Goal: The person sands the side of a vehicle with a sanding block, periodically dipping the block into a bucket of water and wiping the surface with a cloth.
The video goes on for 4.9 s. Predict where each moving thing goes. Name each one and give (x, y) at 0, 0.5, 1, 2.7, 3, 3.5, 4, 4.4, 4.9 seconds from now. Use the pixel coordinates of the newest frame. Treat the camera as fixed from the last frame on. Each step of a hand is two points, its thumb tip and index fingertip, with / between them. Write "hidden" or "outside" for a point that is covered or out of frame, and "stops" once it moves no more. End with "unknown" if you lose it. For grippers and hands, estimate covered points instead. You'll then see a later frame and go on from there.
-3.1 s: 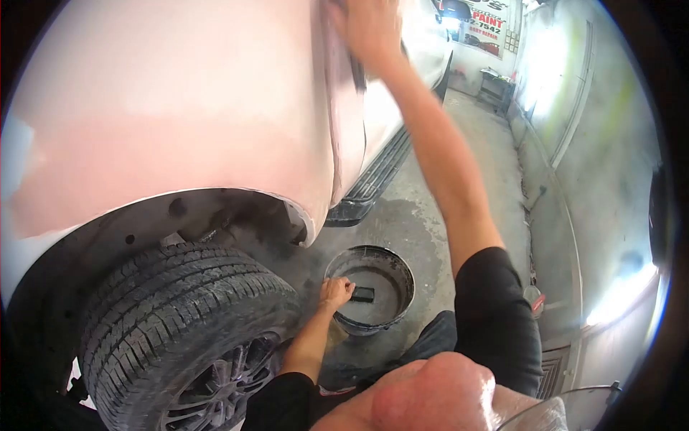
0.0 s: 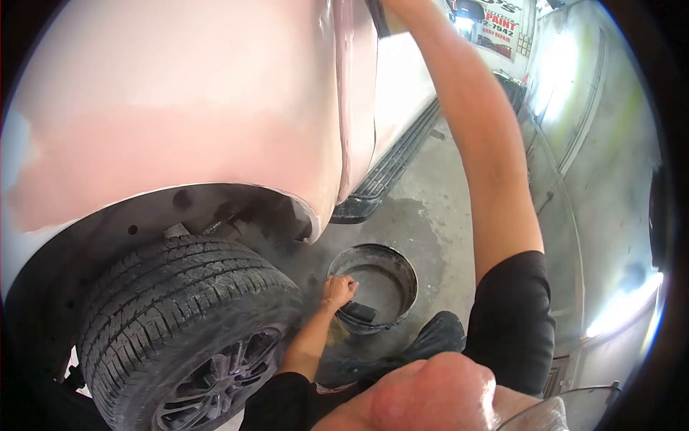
long wooden sanding block: hidden hidden (383, 48) (382, 32) (383, 167) (418, 263) stops

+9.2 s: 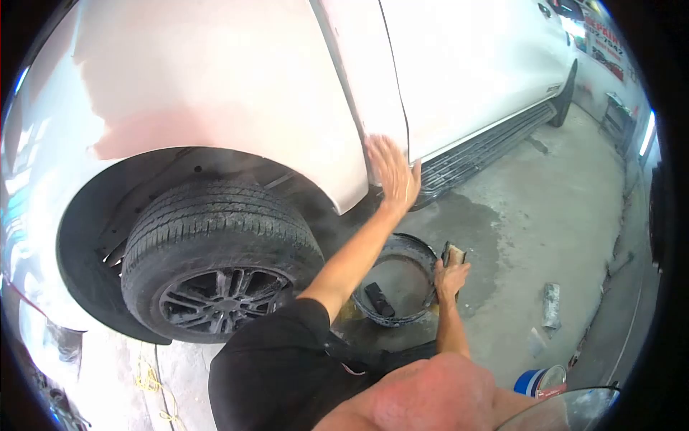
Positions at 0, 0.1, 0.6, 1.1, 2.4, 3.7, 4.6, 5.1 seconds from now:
long wooden sanding block: (452, 269) (452, 269) (451, 271) (423, 269) (377, 114) (368, 91) (377, 57) (360, 34)
left hand: (419, 162)/(384, 139) (425, 205)/(401, 180) (388, 279)/(380, 277) (380, 266)/(372, 271) stops
right hand: (440, 262)/(454, 250) (440, 262)/(454, 250) (438, 262)/(452, 249) (406, 267)/(407, 255) (365, 116)/(352, 91) (348, 79)/(336, 54) (328, 21)/outside outside

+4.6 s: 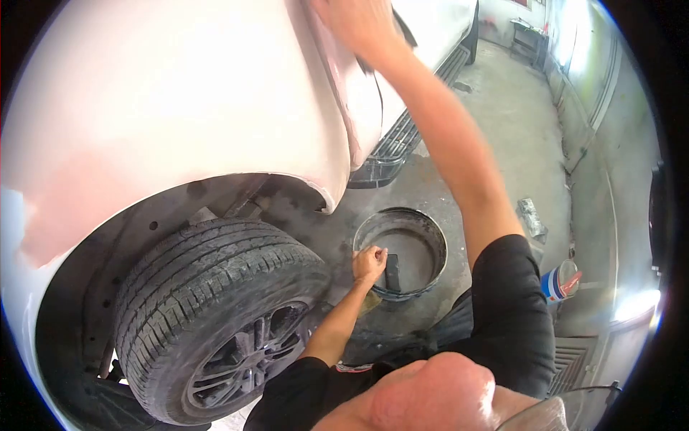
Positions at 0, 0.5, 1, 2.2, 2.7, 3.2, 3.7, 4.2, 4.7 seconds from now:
long wooden sanding block: (377, 30) (354, 7) (385, 18) (359, 1) (375, 24) (364, 14) (430, 209) (426, 214) (429, 217)
left hand: (386, 250)/(380, 254) (386, 250)/(380, 255) (386, 250)/(379, 254) (386, 251)/(379, 254) (387, 250)/(380, 253) (388, 249)/(381, 254) (387, 236)/(380, 227) (370, 17)/outside outside
right hand: outside outside (326, 16)/outside outside (321, 4)/outside outside (418, 215)/(412, 192) (412, 218)/(409, 198) (414, 218)/(411, 199)

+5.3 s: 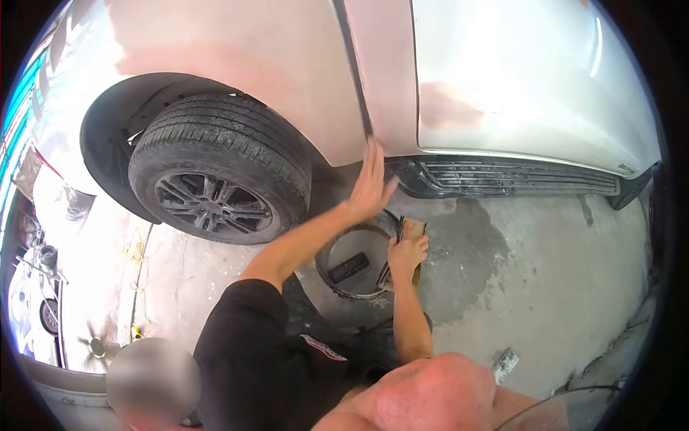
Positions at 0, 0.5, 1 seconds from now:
left hand: (395, 183)/(382, 150) (366, 268)/(364, 266) (352, 240)/(349, 235)

